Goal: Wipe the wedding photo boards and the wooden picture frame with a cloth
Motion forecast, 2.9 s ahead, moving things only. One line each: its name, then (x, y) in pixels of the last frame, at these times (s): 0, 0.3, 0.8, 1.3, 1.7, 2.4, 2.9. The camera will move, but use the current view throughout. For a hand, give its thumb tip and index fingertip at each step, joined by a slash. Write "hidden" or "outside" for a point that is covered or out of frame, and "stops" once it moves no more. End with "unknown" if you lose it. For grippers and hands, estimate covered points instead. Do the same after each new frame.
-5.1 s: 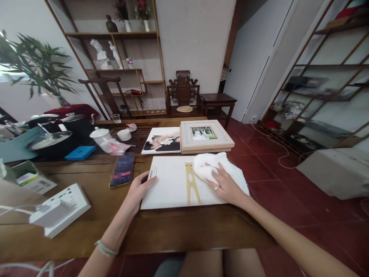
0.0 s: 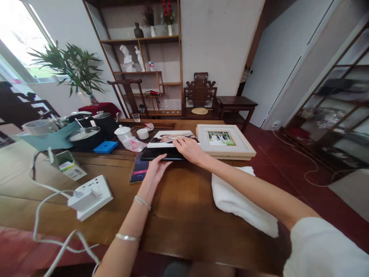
dark wedding photo board with white back: (164, 154) (169, 154) (172, 151) (171, 151) (176, 152) (182, 150) (182, 150)
white wedding photo board with couple close-up: (171, 138) (173, 140) (176, 139) (177, 140) (178, 139) (184, 137) (184, 137)
left hand: (167, 156)/(166, 150) (171, 154)/(169, 147) (174, 153)/(172, 147) (176, 155)/(175, 151) (175, 150)/(173, 149) (178, 149)/(179, 153) (199, 140)/(194, 142)
right hand: (180, 145)/(175, 143) (179, 147)/(174, 144) (178, 150)/(175, 146) (179, 154)/(175, 148) (183, 149)/(179, 139) (226, 153)/(219, 148) (244, 140)/(251, 140)

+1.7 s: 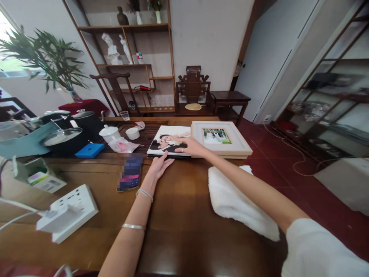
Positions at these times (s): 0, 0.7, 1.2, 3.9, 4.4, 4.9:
white cloth: (239, 199) (239, 199) (239, 199) (252, 207) (256, 207) (262, 216)
left hand: (168, 151)/(166, 150) (171, 150)/(172, 155) (194, 140)/(189, 142) unknown
right hand: (177, 150)/(172, 140) (223, 153)/(215, 148) (241, 137)/(247, 137) (285, 211)/(292, 207) (256, 229)/(239, 204) (292, 194)/(290, 192)

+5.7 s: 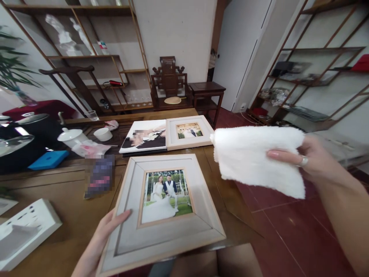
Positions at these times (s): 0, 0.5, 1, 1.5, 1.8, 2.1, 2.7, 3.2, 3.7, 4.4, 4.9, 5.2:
wooden picture frame with garden wedding photo: (166, 195) (173, 192) (180, 192) (180, 189) (182, 188) (182, 186) stops
white cloth: (259, 158) (251, 155) (218, 173) (213, 169) (209, 156) (209, 155) (215, 181) (208, 157) (216, 203) (204, 165) (205, 182) (198, 154)
left hand: (136, 208)/(132, 207) (143, 205)/(143, 202) (146, 205)/(145, 198) (149, 197)/(146, 188) (151, 194)/(148, 182) (153, 194)/(160, 177) (151, 194)/(158, 177) (153, 195)/(161, 181) (154, 193)/(160, 179) stops
right hand: (266, 155)/(272, 153) (261, 157)/(258, 151) (222, 192)/(221, 198) (216, 190)/(207, 192) (206, 173)/(202, 173) (208, 169)/(200, 168) (209, 211)/(200, 208) (201, 175)/(194, 171) (209, 243)/(195, 232) (198, 189)/(186, 182) (193, 211)/(186, 203) (190, 173)/(182, 168)

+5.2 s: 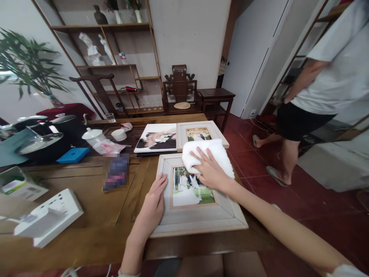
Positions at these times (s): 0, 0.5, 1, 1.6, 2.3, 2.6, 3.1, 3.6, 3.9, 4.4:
white cloth: (208, 157) (213, 210) (207, 157) (208, 166) (212, 204) (191, 173) (225, 203) (212, 151) (182, 157) (224, 159)
left hand: (163, 191)/(171, 178) (163, 191)/(171, 178) (163, 190)/(171, 179) (164, 191)/(172, 179) (163, 187)/(169, 176) (163, 186)/(164, 170) (168, 188)/(171, 176) (170, 189)/(174, 178) stops
right hand: (199, 175)/(191, 170) (203, 259)/(197, 242) (199, 178)/(190, 173) (200, 188)/(192, 185) (211, 239)/(197, 235) (182, 197)/(176, 190) (213, 243)/(209, 239) (213, 167)/(207, 166) (186, 172)/(173, 172) (233, 170)/(219, 172)

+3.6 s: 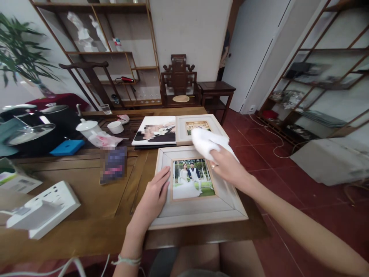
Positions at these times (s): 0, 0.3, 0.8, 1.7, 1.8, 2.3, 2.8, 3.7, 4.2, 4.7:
white cloth: (212, 145) (181, 150) (225, 153) (225, 136) (219, 143) (229, 193) (217, 151) (218, 158) (221, 176) (220, 162)
right hand: (213, 160)/(207, 159) (185, 165)/(172, 165) (233, 164)/(219, 166) (237, 159)/(224, 160) (223, 163)/(211, 162) (235, 220)/(220, 220) (212, 166)/(207, 162) (210, 176)/(207, 172) (217, 206)/(204, 198) (212, 181)/(204, 175)

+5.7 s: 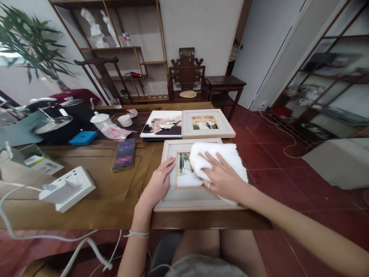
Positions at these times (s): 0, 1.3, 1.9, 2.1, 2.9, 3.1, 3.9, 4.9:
white cloth: (219, 163) (205, 142) (207, 181) (211, 154) (207, 186) (209, 159) (215, 185) (184, 143)
left hand: (168, 173)/(179, 163) (168, 172)/(177, 164) (168, 172)/(178, 163) (169, 171)/(177, 160) (170, 170)/(178, 162) (173, 169)/(176, 158) (173, 170)/(174, 156) (175, 172)/(180, 166)
right hand: (205, 180)/(199, 172) (206, 160)/(195, 159) (196, 215)/(189, 203) (199, 172)/(191, 163) (200, 218)/(189, 208) (195, 181)/(187, 173) (205, 220)/(193, 211) (186, 157)/(171, 156)

